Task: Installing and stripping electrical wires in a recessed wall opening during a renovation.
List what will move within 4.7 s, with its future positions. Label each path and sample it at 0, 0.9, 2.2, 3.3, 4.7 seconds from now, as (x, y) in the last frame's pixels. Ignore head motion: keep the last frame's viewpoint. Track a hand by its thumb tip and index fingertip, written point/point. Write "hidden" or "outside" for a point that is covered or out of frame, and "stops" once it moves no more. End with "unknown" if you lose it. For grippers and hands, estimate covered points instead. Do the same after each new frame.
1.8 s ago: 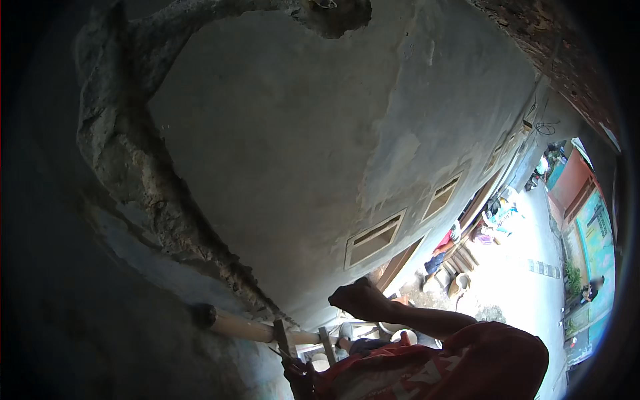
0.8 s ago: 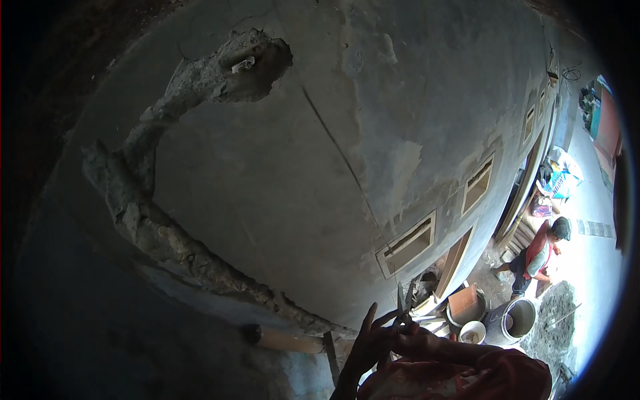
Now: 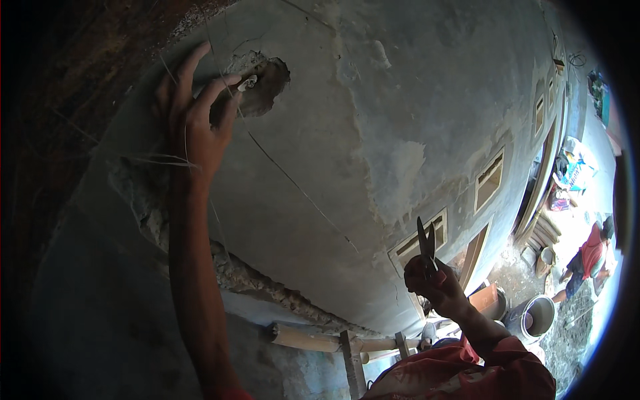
red-handled snips: (430, 266) (330, 125) (316, 143) (353, 60) (338, 43)
left hand: (233, 98)/(238, 79) (232, 84)/(239, 75) (201, 87)/(201, 75) (241, 79)/(234, 81) (225, 82)/(226, 89)
right hand: (412, 280)/(417, 277) (320, 139)/(332, 163) (310, 167)/(334, 189) (364, 73)/(377, 66) (336, 57)/(371, 48)

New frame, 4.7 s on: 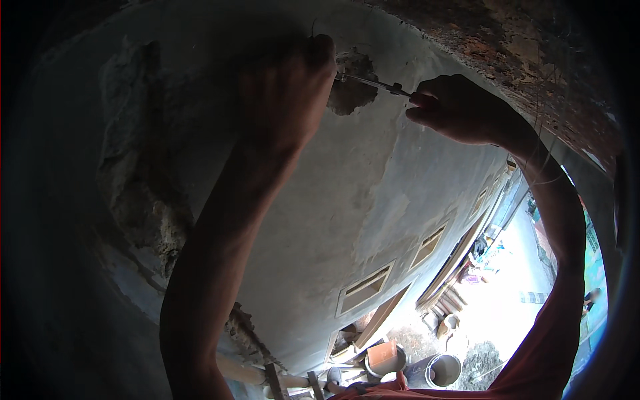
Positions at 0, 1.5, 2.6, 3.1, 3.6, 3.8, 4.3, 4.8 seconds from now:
red-handled snips: (412, 96) (402, 88) (400, 89) (401, 87) (402, 84) (418, 89) (394, 154) (381, 147)
left hand: (308, 61)/(309, 68) (321, 74)/(326, 72) (317, 72)/(317, 72) (312, 78)/(318, 71) (315, 73)/(322, 66) (316, 70)/(321, 67) (317, 70)/(316, 65) (320, 65)/(306, 63)
right hand: (409, 106)/(428, 113) (411, 99)/(413, 88) (409, 96)/(414, 90) (408, 98)/(420, 85) (410, 95)/(421, 79) (426, 105)/(438, 87) (391, 173)/(404, 195) (364, 146)/(386, 178)

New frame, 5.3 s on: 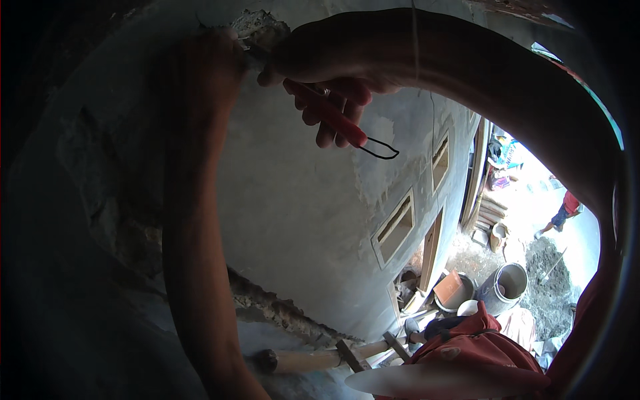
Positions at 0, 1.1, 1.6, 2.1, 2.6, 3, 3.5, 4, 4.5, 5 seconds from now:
red-handled snips: (295, 88) (263, 78) (259, 80) (270, 81) (267, 76) (269, 77) (279, 79) (264, 75) (263, 75) (257, 83)
right hand: (267, 80)/(303, 100) (248, 96)/(261, 123) (243, 88)/(257, 123) (250, 98)/(272, 117) (251, 93)/(264, 114) (250, 95)/(264, 122) (257, 93)/(278, 125) (257, 90)/(267, 112) (250, 100)/(260, 116) (241, 96)/(256, 122)

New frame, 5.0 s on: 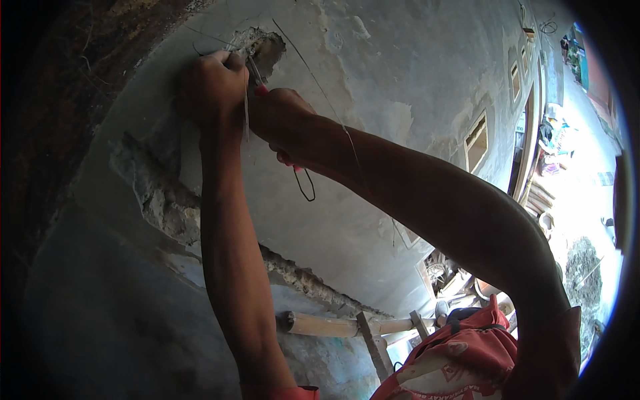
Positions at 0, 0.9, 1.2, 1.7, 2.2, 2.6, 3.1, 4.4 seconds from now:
red-handled snips: (260, 91) (263, 89) (272, 87) (274, 87) (273, 76) (274, 88) (260, 87) (273, 89)
right hand: (247, 104)/(264, 124) (253, 102)/(271, 122) (264, 104)/(281, 118) (259, 112)/(277, 122) (262, 107)/(278, 119) (272, 112)/(289, 126) (247, 103)/(261, 126) (264, 99)/(286, 121)

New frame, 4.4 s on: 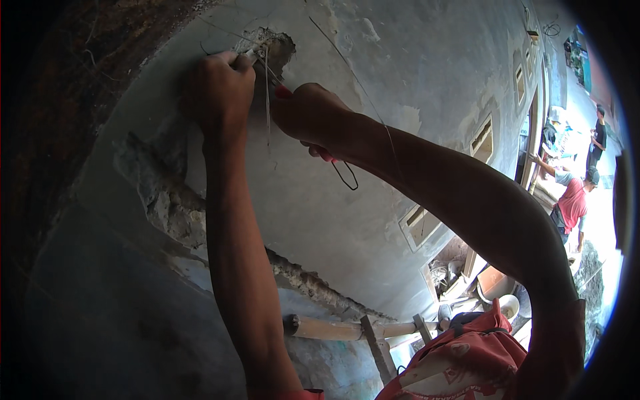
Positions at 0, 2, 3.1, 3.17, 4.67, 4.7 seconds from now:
red-handled snips: (281, 91) hidden (287, 87) (284, 85) (421, 295) (426, 283)
left hand: (239, 54)/(228, 60) (234, 65)/(223, 66) (243, 58)/(232, 59) (240, 58)/(230, 58) (370, 365)/(363, 369) (371, 366)/(362, 371)

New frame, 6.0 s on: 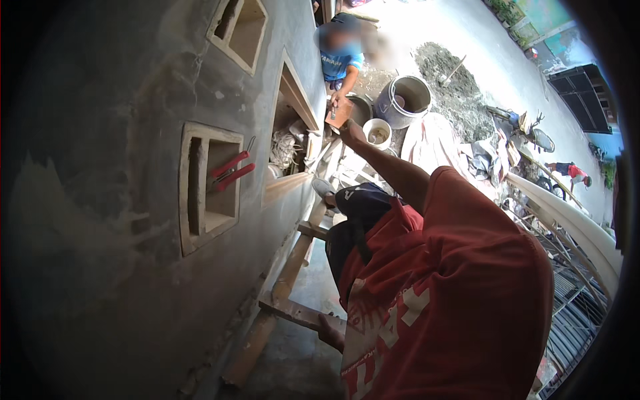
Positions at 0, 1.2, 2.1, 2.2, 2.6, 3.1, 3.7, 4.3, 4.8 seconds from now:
long-handled metal pincers: (334, 110) (334, 110) (337, 192) (328, 208) (96, 181) hidden hidden hidden hidden
left hand: (315, 310)/(318, 314) (230, 291)/(235, 291) (316, 293)/(321, 292) (321, 292)/(327, 291) (318, 289)/(284, 280) unknown
right hand: (334, 127)/(339, 130) (358, 104)/(354, 96) (346, 213)/(341, 215) (349, 224)/(344, 223) (174, 232)/(97, 184) unknown

